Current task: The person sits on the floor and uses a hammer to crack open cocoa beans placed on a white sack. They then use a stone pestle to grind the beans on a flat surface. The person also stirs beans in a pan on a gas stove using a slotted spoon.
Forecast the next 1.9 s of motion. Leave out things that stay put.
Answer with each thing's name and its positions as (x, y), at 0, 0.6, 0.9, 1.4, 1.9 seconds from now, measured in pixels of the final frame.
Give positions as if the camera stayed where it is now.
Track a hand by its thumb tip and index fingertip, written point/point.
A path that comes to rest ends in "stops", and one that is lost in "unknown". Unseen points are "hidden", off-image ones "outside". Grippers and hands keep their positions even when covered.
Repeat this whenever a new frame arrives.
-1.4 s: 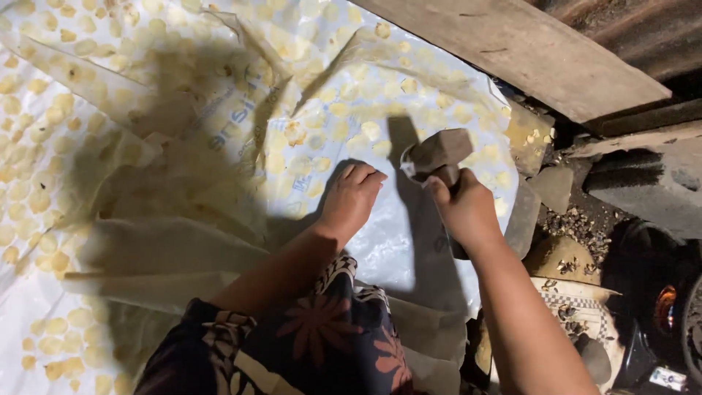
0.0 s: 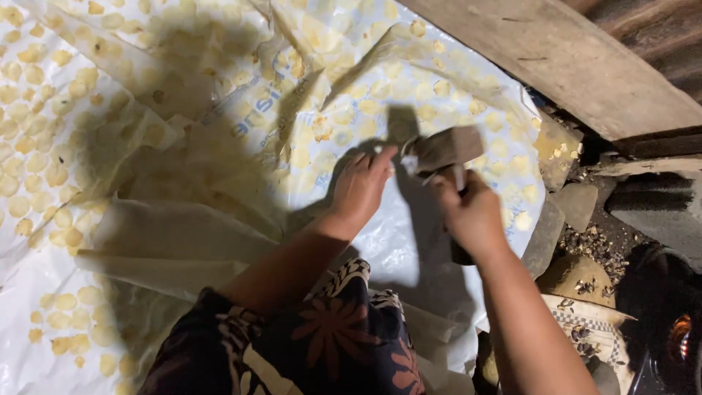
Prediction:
short-handled metal hammer: (450, 157) (413, 165) (478, 121) (380, 147) (394, 169)
left hand: (386, 170)/(391, 148) (356, 175)/(360, 170) (363, 157)/(366, 127) (325, 171)/(333, 141) (333, 175)/(341, 148)
right hand: (437, 179)/(451, 187) (406, 187)/(426, 191) (452, 153)/(451, 179) (379, 175)/(400, 174) (394, 196)/(408, 202)

